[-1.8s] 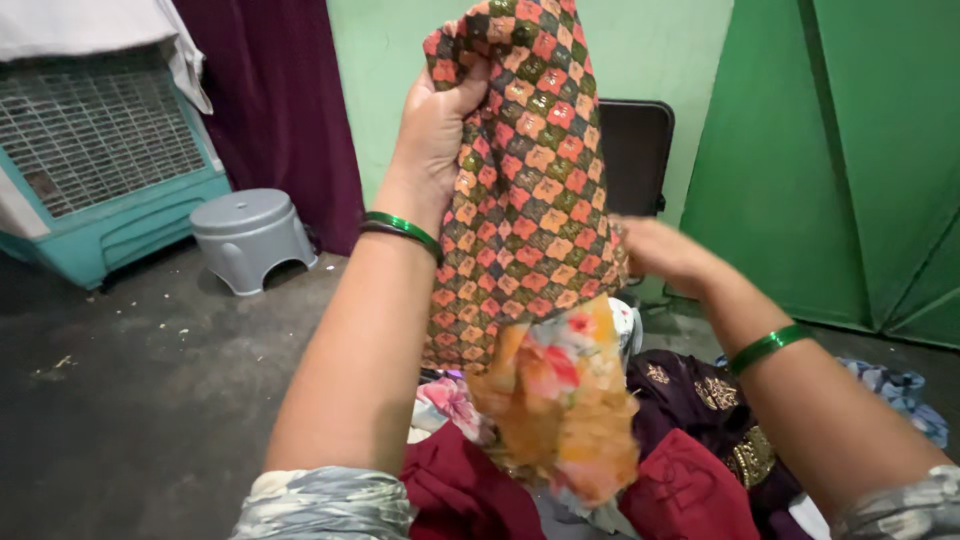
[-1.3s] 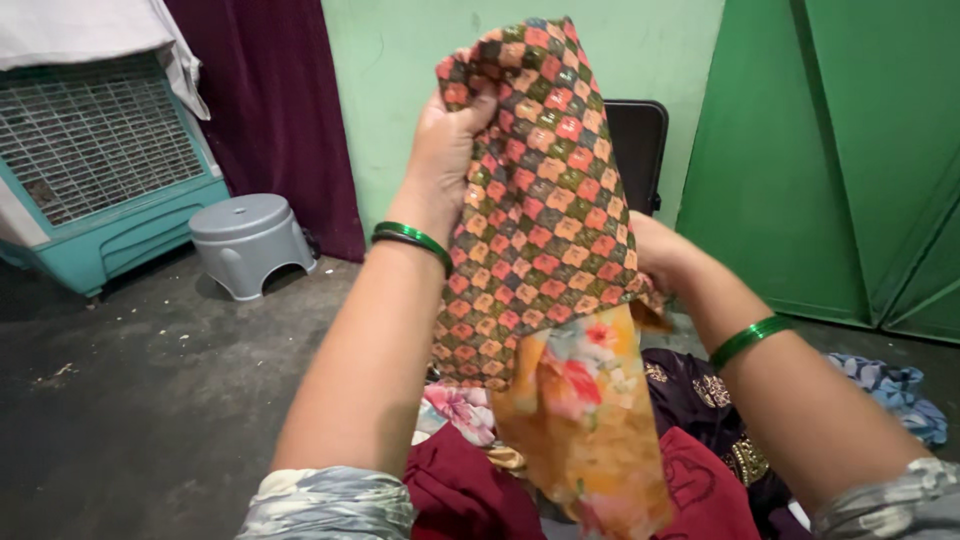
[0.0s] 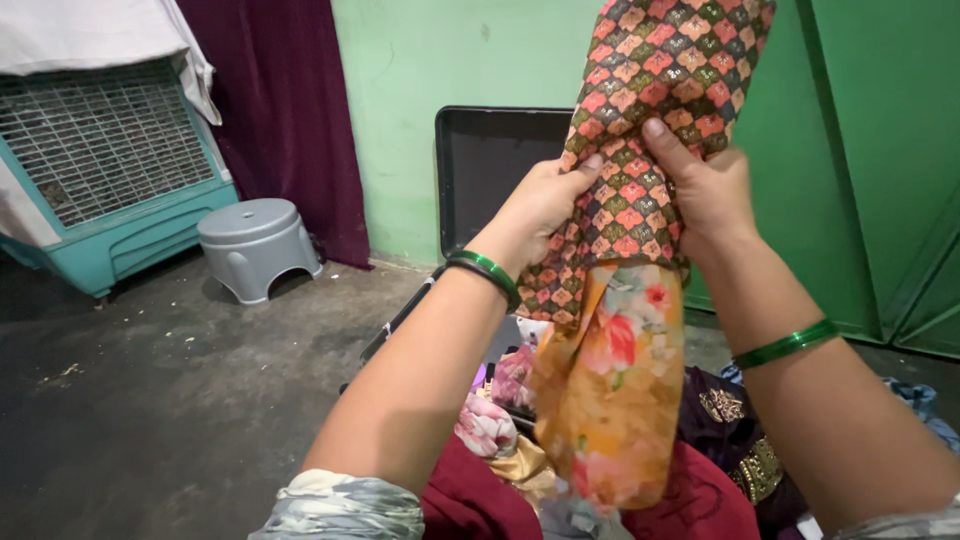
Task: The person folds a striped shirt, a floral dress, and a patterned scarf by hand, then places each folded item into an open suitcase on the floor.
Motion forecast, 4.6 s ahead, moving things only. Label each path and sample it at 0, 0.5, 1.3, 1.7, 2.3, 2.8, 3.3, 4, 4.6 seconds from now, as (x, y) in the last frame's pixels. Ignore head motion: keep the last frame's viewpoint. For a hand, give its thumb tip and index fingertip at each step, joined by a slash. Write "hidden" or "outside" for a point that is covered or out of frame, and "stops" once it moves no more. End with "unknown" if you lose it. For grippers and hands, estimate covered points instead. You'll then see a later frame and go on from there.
diamond-patterned garment with orange floral fabric: (638, 225) (631, 238) (629, 261) (622, 250) (568, 211) (634, 197) (691, 210) (681, 251) (638, 225)
left hand: (607, 152)/(624, 167) (607, 198)/(615, 193) (614, 201)/(628, 204) (613, 192)/(611, 188) (552, 131)/(552, 134) (622, 165)/(629, 181) (645, 138)/(610, 155) (607, 179)/(648, 212) (605, 223)/(603, 208)
right hand: (651, 124)/(658, 110) (652, 125)/(626, 135) (650, 161)/(634, 158) (655, 153)/(607, 163) (561, 303)/(553, 255) (646, 211)/(609, 194) (679, 200)/(633, 192) (718, 251)/(676, 243) (732, 163)/(691, 171)

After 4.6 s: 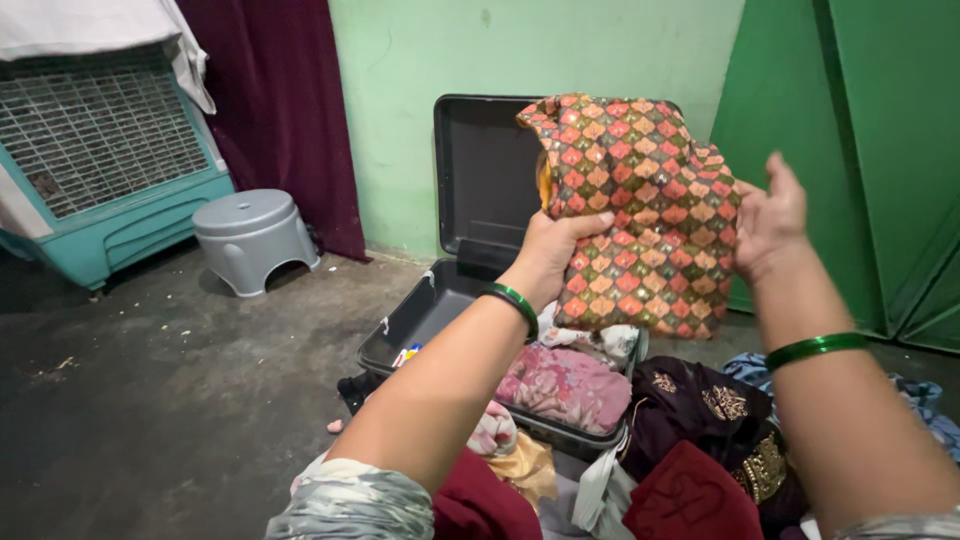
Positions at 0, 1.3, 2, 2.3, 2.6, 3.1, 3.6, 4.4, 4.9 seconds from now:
diamond-patterned garment with orange floral fabric: (642, 218) (670, 288) (670, 288) (673, 253) (650, 210) (680, 194) (644, 218) (634, 228) (640, 231)
left hand: (609, 216)/(607, 201) (633, 281)/(646, 261) (633, 295)/(625, 221) (641, 253)/(610, 199) (630, 204)/(590, 169) (612, 163)/(639, 174) (561, 183)/(600, 201) (614, 207)/(615, 193) (611, 239)/(614, 207)
right hand: (740, 155)/(697, 163) (734, 130)/(736, 119) (749, 178)/(705, 175) (752, 127)/(795, 99) (726, 167)/(668, 183) (717, 186)/(685, 188) (723, 159)/(668, 149) (715, 143)/(667, 152) (779, 108)/(737, 98)

